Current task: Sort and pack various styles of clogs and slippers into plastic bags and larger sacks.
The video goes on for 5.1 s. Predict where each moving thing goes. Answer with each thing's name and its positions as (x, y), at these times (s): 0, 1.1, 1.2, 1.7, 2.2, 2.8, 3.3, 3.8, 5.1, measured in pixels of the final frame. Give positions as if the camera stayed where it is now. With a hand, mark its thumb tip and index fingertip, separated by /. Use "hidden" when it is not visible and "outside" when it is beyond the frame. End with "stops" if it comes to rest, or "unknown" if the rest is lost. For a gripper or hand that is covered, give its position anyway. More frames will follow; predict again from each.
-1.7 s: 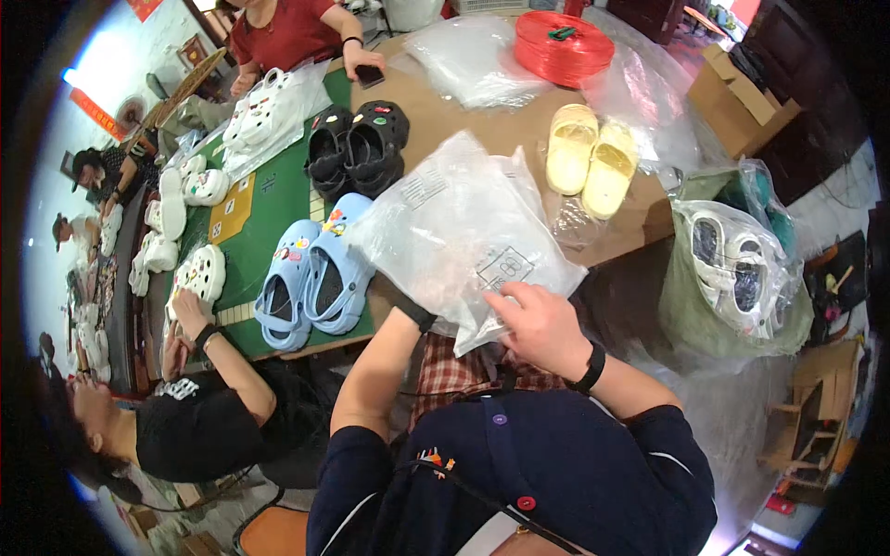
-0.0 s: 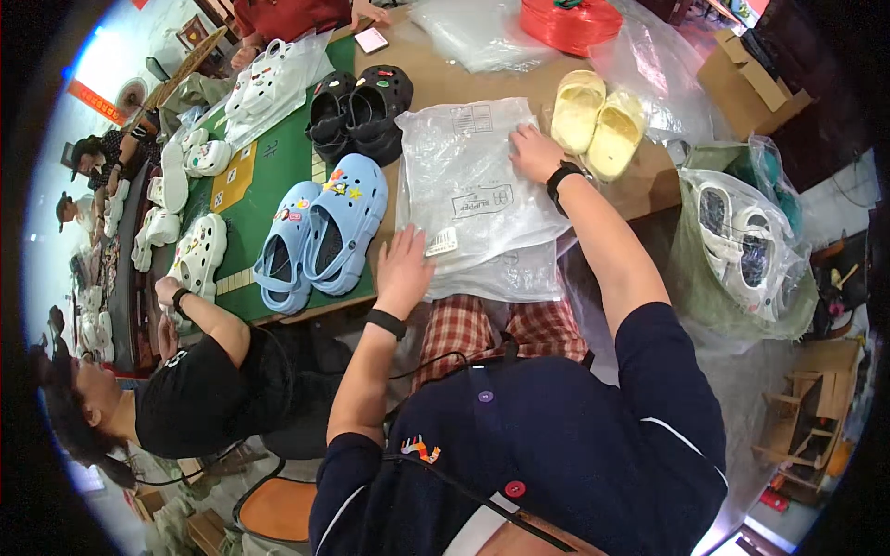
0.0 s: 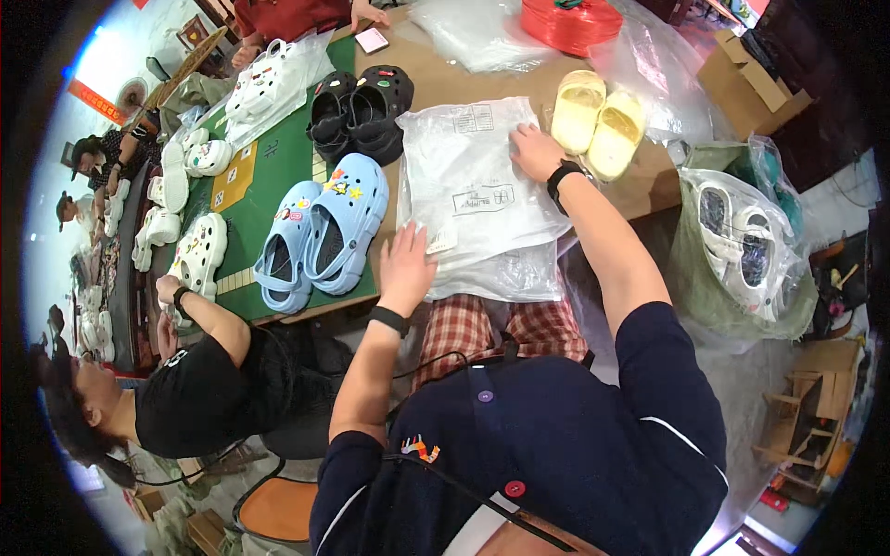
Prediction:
pair of light blue clogs: (321, 232) (321, 232) (321, 232) (325, 227) (311, 219) (563, 235) (545, 291) (539, 253) (524, 241)
clear printed plastic bag: (476, 181) (469, 156) (469, 156) (469, 156) (469, 156) (469, 156) (480, 159) (473, 148) (473, 137)
left hand: (430, 263)/(422, 231) (484, 260)/(482, 223) (488, 259)/(487, 219) (487, 263)/(485, 225) (473, 261)/(478, 230) (465, 239)/(466, 225) (460, 215)/(456, 213) (470, 222)/(472, 213) (453, 214)/(444, 205)
right hand: (512, 155)/(512, 138) (359, 209)/(349, 185) (311, 255)/(323, 223) (309, 229)/(329, 214) (338, 184)/(330, 157) (592, 231)/(589, 216) (568, 277)/(566, 268) (558, 238)/(552, 231) (547, 224)/(548, 204)

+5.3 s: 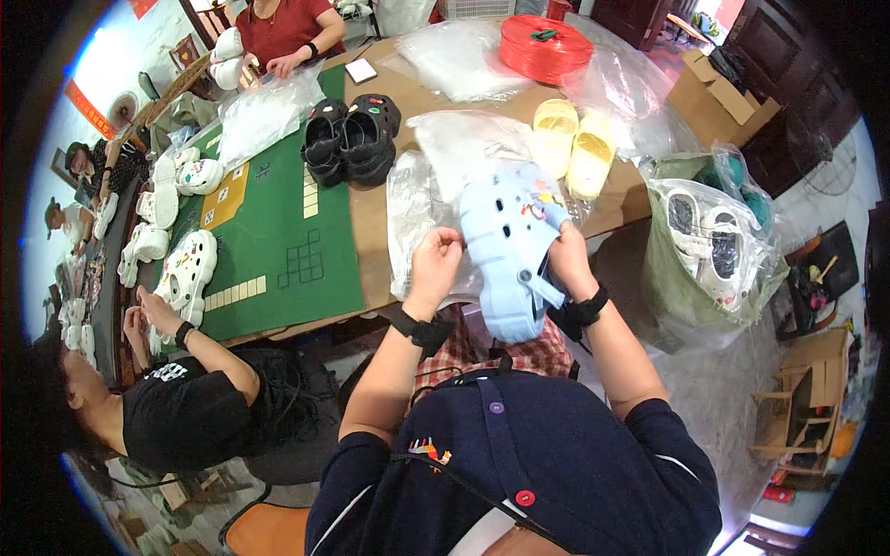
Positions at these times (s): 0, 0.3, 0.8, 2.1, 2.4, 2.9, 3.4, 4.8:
pair of light blue clogs: (512, 243) (510, 247) (508, 250) (504, 229) (521, 230) (493, 238) (483, 204) (482, 200)
clear printed plastic bag: (473, 156) (468, 151) (458, 155) (471, 147) (464, 139) (462, 147) (496, 132) (470, 136)
left hand: (457, 244)/(450, 230) (462, 230)/(450, 211) (452, 231)/(453, 226) (441, 256)/(433, 257) (530, 190)/(531, 173) (543, 192)/(536, 192) (551, 229)/(545, 228) (436, 202)/(432, 196)
right hand: (540, 230)/(539, 212) (535, 232)/(533, 212) (532, 230)/(531, 212) (514, 230)/(515, 228) (487, 228)/(487, 230) (466, 229)/(467, 211) (479, 221)/(478, 210) (517, 190)/(509, 174)

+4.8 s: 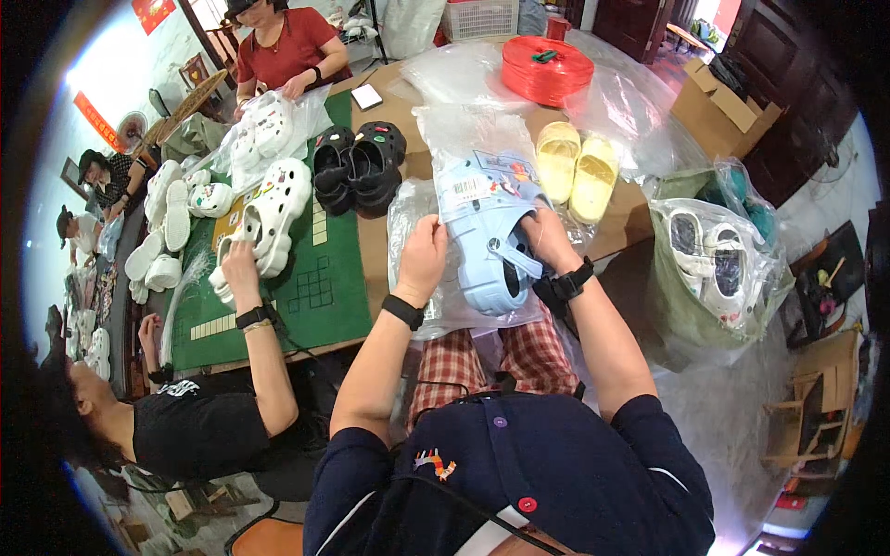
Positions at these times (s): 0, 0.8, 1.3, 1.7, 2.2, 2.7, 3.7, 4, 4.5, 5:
pair of light blue clogs: (489, 225) (484, 222) (487, 224) (490, 224) (483, 158) (470, 60) (472, 144) (461, 159) (468, 161) (474, 168)
clear printed plastic bag: (476, 164) (469, 178) (480, 183) (483, 184) (480, 172) (467, 108) (469, 196) (461, 210) (464, 211) (478, 218)
left hand: (444, 229)/(440, 223) (442, 264)/(438, 264) (438, 262)/(432, 255) (437, 259)/(433, 258) (415, 160)/(414, 166) (386, 67)/(384, 77) (400, 139)/(409, 130) (394, 166)/(403, 158) (397, 168)/(407, 156) (400, 180)/(407, 171)
right hand: (523, 216)/(516, 200) (492, 242)/(502, 229) (550, 224)/(554, 213) (551, 226)/(551, 224) (551, 144)/(553, 148) (554, 49)/(556, 61) (540, 120)/(536, 121) (543, 141)/(543, 134) (530, 198)/(530, 195) (547, 156)/(549, 149)

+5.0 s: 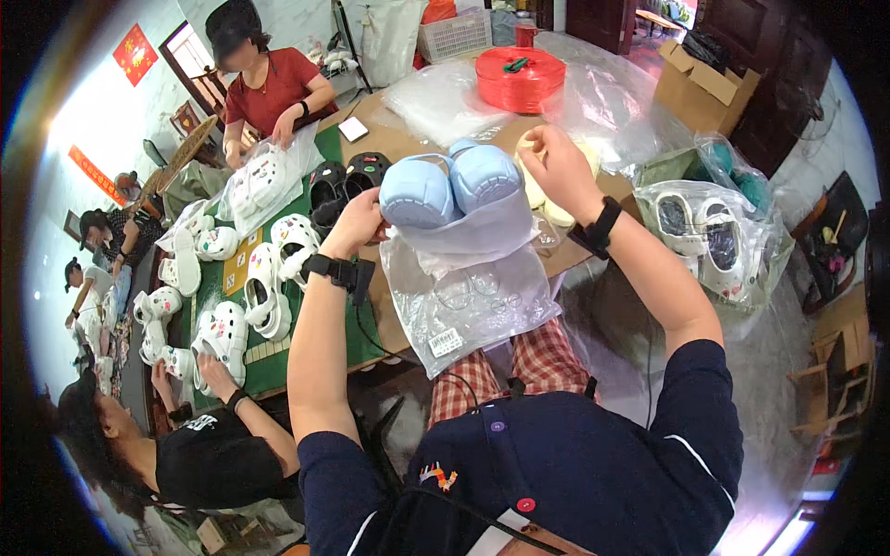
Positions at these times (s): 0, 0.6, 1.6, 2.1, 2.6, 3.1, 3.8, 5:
pair of light blue clogs: (451, 188) (454, 182) (450, 130) (443, 238) stops
clear printed plastic bag: (466, 234) (465, 230) (451, 136) (466, 256) (465, 246) stops
clear printed plastic bag with white liner: hidden hidden hidden (222, 310) (222, 310) (222, 310) (222, 310) (409, 278)
white translucent wrapping sheet: hidden hidden hidden hidden hidden (219, 286) (219, 286) (342, 208)
left hand: (387, 208)/(394, 199) (387, 198)/(397, 198) (345, 153)/(338, 117) (440, 333)/(415, 297) (457, 323)/(442, 292) (464, 307)/(472, 281) (463, 360)/(454, 325) (459, 334)/(451, 278)
right hand: (520, 164)/(521, 157) (516, 153)/(529, 168) (546, 87)/(551, 103) (545, 266)/(552, 249) (479, 333)/(471, 310) (470, 310)/(457, 286) (510, 330)/(501, 319) (469, 188)/(431, 189)

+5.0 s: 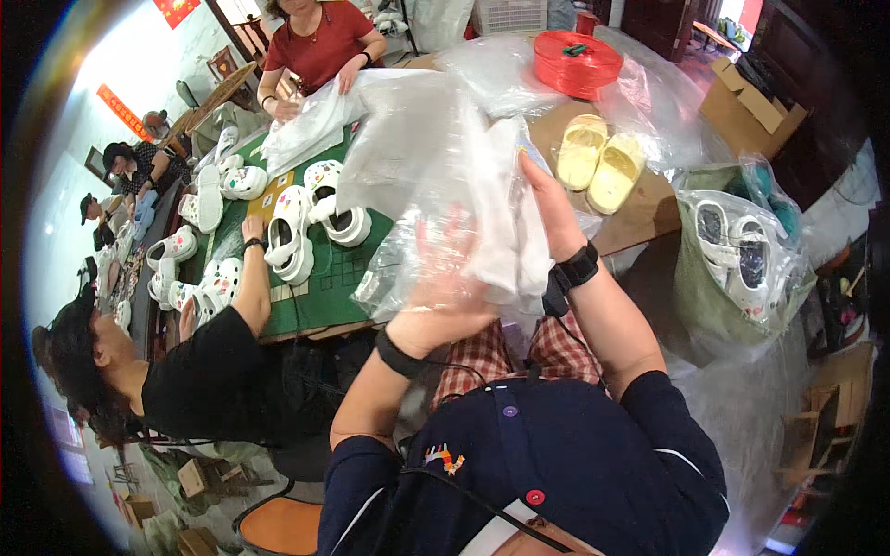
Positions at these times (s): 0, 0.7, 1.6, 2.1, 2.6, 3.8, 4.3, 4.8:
pair of light blue clogs: (530, 150) (530, 150) (530, 150) (530, 150) (530, 150) (530, 150) (530, 150) (493, 186)
clear printed plastic bag: (533, 156) (533, 156) (533, 156) (533, 156) (533, 156) (533, 156) (533, 156) (498, 203)
clear printed plastic bag with white liner: (459, 229) (509, 224) (596, 223) (551, 259) (539, 232) (469, 295) (403, 365) (455, 326)
white translucent wrapping sheet: (403, 146) (505, 181) (408, 93) (439, 90) (363, 95) (486, 138) (391, 347) (429, 352)
left hand: (493, 298)/(497, 240) (426, 283)/(423, 229) (394, 111)/(379, 88) (542, 144)/(543, 117) (454, 112)/(464, 101) (320, 224)/(290, 116) (363, 415)/(374, 394) (482, 425)/(478, 421)
right hand: (530, 154)/(491, 148) (587, 208)/(582, 187) (649, 127)/(618, 124) (579, 121)/(552, 128) (593, 170)/(586, 166) (510, 200)/(488, 183) (483, 261)/(490, 232) (490, 189)/(515, 181)

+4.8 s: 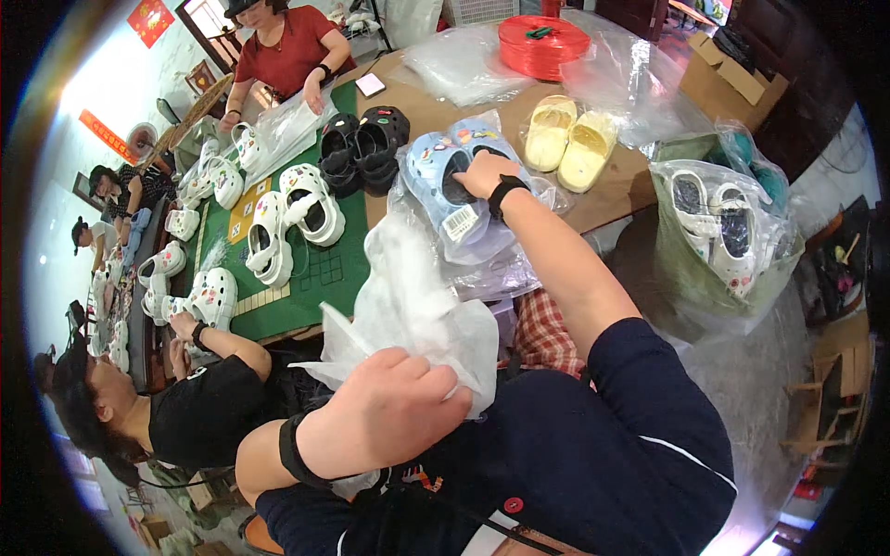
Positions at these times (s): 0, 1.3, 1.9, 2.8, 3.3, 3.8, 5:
pair of light blue clogs: (459, 174) (571, 90) (614, 96) (468, 180) (464, 183) (490, 145) (747, 182)
clear printed plastic bag: (466, 190) (575, 111) (615, 122) (473, 199) (469, 196) (498, 167) (746, 192)
clear printed plastic bag with white liner: (414, 313) (597, 341) (476, 226) (420, 246) stops
white translucent wrapping sheet: (389, 341) (577, 389) (469, 220) (416, 238) stops
left hand: (445, 410)/(440, 407) (609, 358)/(616, 368) (444, 155)/(437, 154) (436, 291)/(438, 266) (427, 292)/(420, 265) (429, 291)/(420, 258) (438, 283)/(426, 254)
right hand: (457, 177)/(482, 167) (627, 88)/(618, 96) (684, 82)/(675, 82) (492, 180)/(503, 184) (486, 174)/(496, 177) (554, 135)/(551, 137) (791, 178)/(792, 184)

